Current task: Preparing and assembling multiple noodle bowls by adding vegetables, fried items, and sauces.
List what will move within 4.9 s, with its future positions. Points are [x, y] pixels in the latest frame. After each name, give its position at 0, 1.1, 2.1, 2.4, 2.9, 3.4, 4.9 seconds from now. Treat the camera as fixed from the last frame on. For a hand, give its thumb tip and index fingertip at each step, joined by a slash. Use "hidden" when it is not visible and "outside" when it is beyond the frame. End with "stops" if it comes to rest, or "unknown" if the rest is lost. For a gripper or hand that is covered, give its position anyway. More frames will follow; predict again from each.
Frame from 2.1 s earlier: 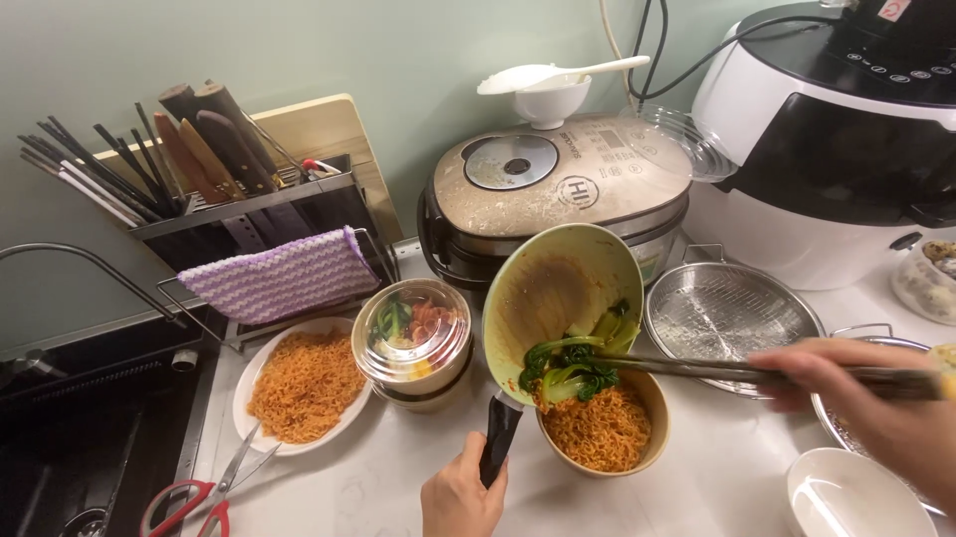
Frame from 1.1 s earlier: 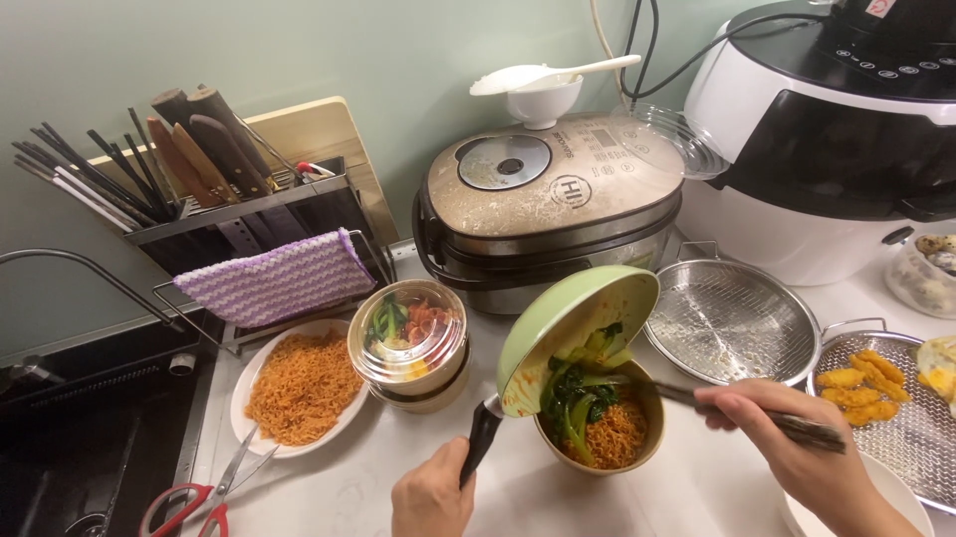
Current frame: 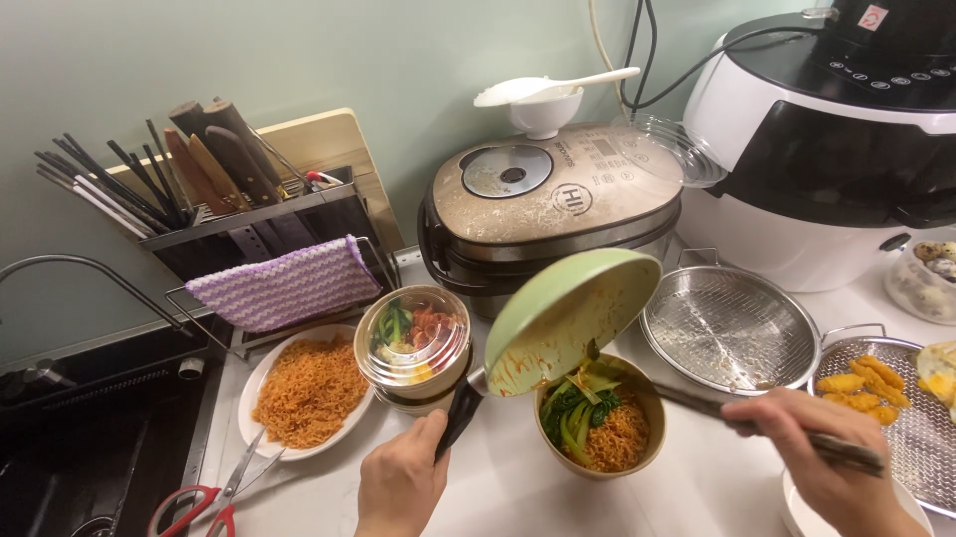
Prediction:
green saucepan with black handle: [572, 321] [529, 287] [527, 289] [525, 286] [527, 281] [615, 281] outside
pair of dark chopsticks: [739, 416] [714, 387] [707, 392] [701, 404] [688, 443] outside outside
left hand: [444, 448]/[439, 427] [459, 447]/[440, 431] [484, 454]/[462, 455] [486, 452]/[469, 449] [489, 447]/[470, 444] [543, 448]/[517, 432] outside
right hand: [759, 411]/[738, 409] [743, 362]/[716, 382] [735, 374]/[711, 384] [728, 385]/[700, 395] [710, 414]/[686, 431] outside/[896, 394] outside

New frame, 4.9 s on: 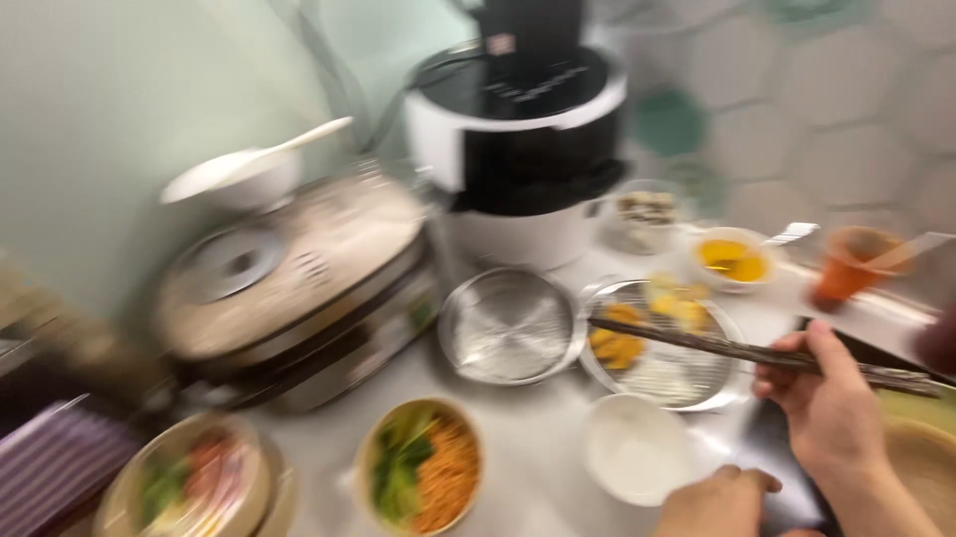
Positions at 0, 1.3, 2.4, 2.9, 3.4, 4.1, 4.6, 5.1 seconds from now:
pair of dark chopsticks: [762, 355] [584, 372] [686, 379] [697, 360] [685, 348] [533, 415] [736, 340] [633, 334]
golden fried strip: hidden hidden [500, 382] [448, 444] stops
golden fried strip: hidden hidden hidden hidden [596, 349] [444, 426] stops
golden fried strip: hidden hidden hidden hidden hidden [599, 362] [629, 362] [542, 338]
left hand: [764, 529]/[732, 499] [395, 476]/[368, 454] [389, 443]/[377, 441] [395, 473]/[392, 467] [394, 467]/[390, 463] [397, 466]/[396, 463] [396, 460]/[391, 456] [395, 458]/[392, 455]
right hand: [819, 332]/[780, 350] [594, 352]/[580, 361] [682, 359]/[669, 365] [664, 367]/[654, 374] [678, 372]/[668, 355] [516, 436]/[512, 423] [728, 341]/[719, 331] [624, 371]/[614, 366]

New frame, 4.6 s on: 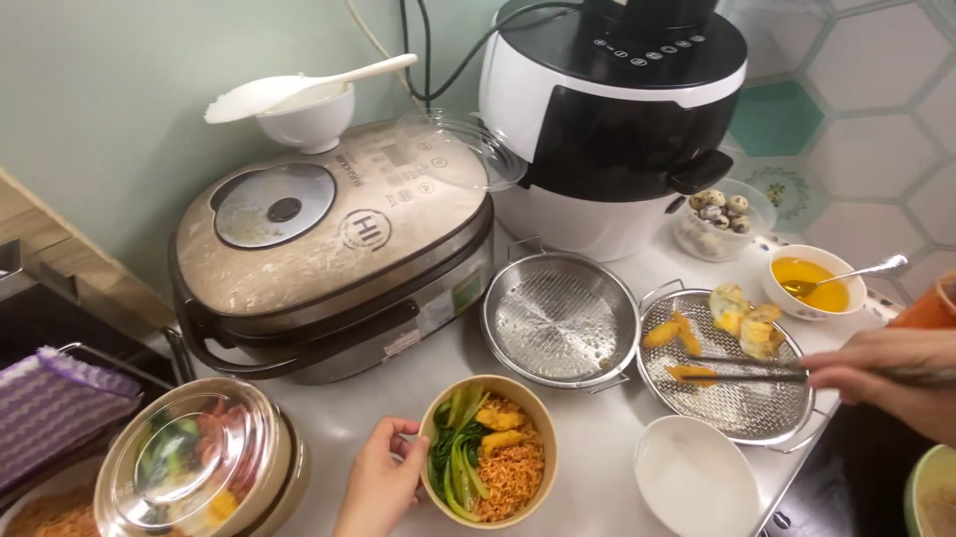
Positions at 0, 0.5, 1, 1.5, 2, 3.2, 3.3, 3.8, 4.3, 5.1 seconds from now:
pair of dark chopsticks: [822, 371] [725, 352] [622, 394] [830, 352] [788, 327] [624, 470] [640, 461] [778, 343] [729, 391] [610, 477]
golden fried strip: [692, 374] [615, 339] [493, 399] stops
golden fried strip: [687, 334] [687, 334] [687, 334] [685, 332] [703, 312] [480, 454] stops
golden fried strip: [660, 334] [660, 334] [660, 334] [660, 334] [660, 334] [660, 334] [660, 334] [655, 328] [566, 382] [507, 442]
left hand: [426, 438]/[419, 433] [427, 437]/[422, 432] [431, 441]/[425, 434] [424, 441]/[421, 434] [427, 438]/[424, 432] [438, 453]/[411, 439] [440, 454]/[411, 446] [428, 451]/[410, 443] stops
right hand: [813, 372]/[801, 359] [710, 391]/[694, 382] [600, 398]/[593, 395] [812, 342]/[804, 330] [791, 357]/[783, 353] [611, 491]/[602, 470] [624, 486]/[614, 464] [778, 320]/[772, 327] [791, 383]/[782, 387] [604, 513]/[605, 484]

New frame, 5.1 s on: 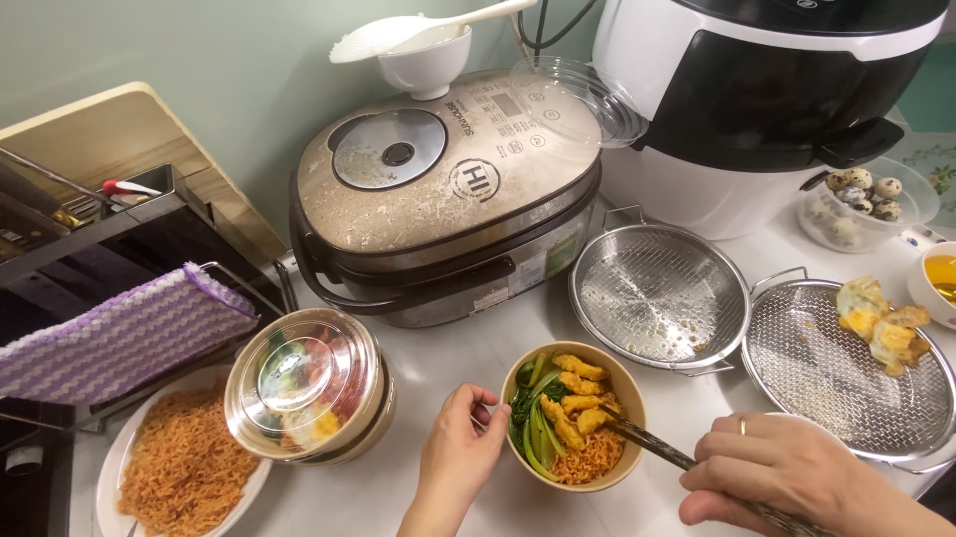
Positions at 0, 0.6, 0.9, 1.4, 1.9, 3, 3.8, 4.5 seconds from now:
pair of dark chopsticks: [710, 474] [690, 456] [699, 444] [695, 418] [716, 431] [702, 427] [635, 365] [636, 364]
right hand: [699, 509]/[702, 480] [659, 456]/[666, 456] [670, 454]/[675, 450] [672, 404]/[667, 419] [685, 450]/[680, 439] [683, 419]/[671, 417] [625, 341]/[607, 360] [628, 338]/[609, 359]

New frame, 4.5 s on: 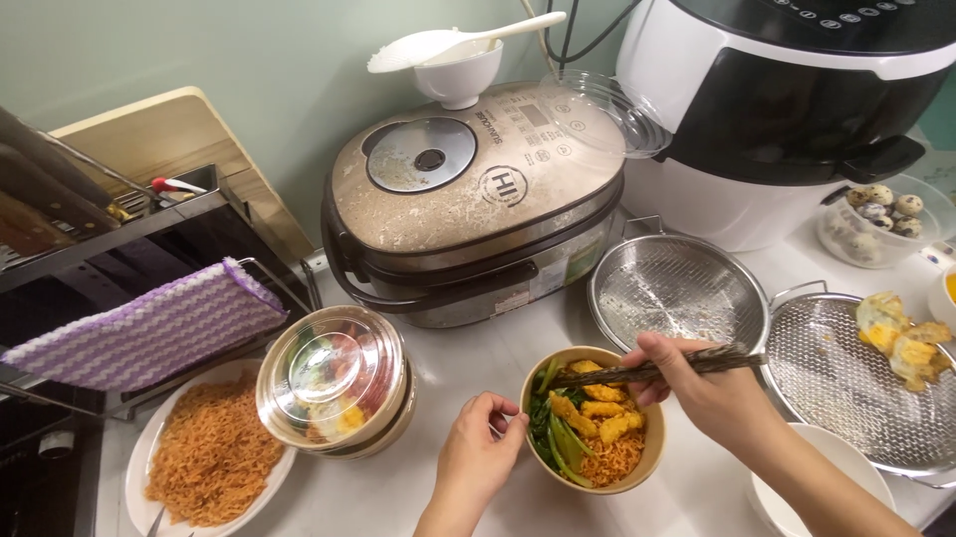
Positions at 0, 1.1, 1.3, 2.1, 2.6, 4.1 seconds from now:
pair of dark chopsticks: [657, 368] [713, 401] [709, 404] [710, 411] [697, 425] [752, 432]
golden fried strip: [572, 415] [572, 415] [572, 415] [578, 413] [572, 417] [605, 460]
right hand: [650, 342]/[629, 363] [681, 397]/[689, 396] [682, 404]/[684, 396] [677, 408]/[671, 406] [671, 451]/[671, 438] [707, 449]/[707, 443]

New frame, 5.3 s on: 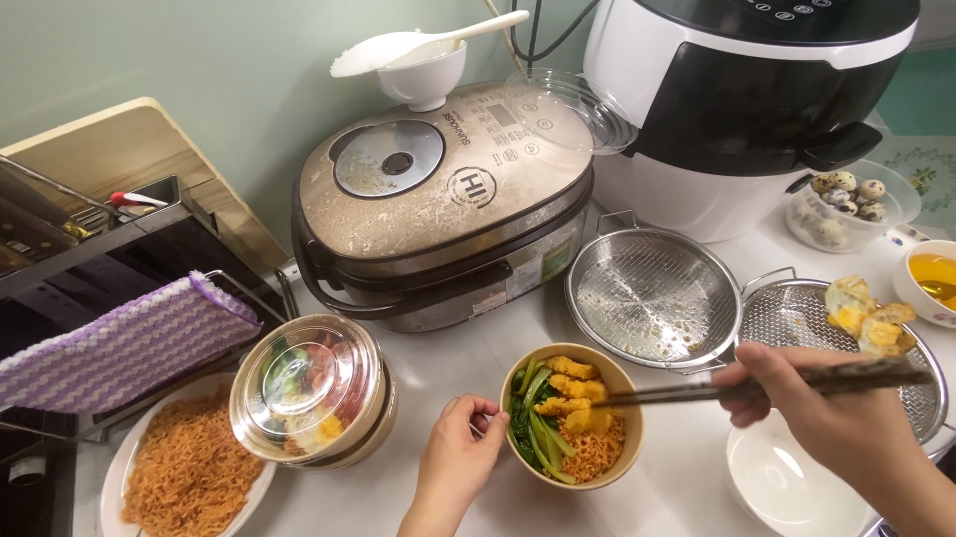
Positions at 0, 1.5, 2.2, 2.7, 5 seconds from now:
pair of dark chopsticks: [762, 386] outside outside hidden [824, 366]
small fried quail egg: [886, 336] [896, 344] [895, 324] hidden [567, 451]
small fried quail egg: [848, 304] [848, 304] [848, 304] [848, 304] [676, 397]
left hand: [505, 416]/[495, 415] [777, 398]/[760, 386] unknown
right hand: [751, 353]/[725, 370] outside outside unknown

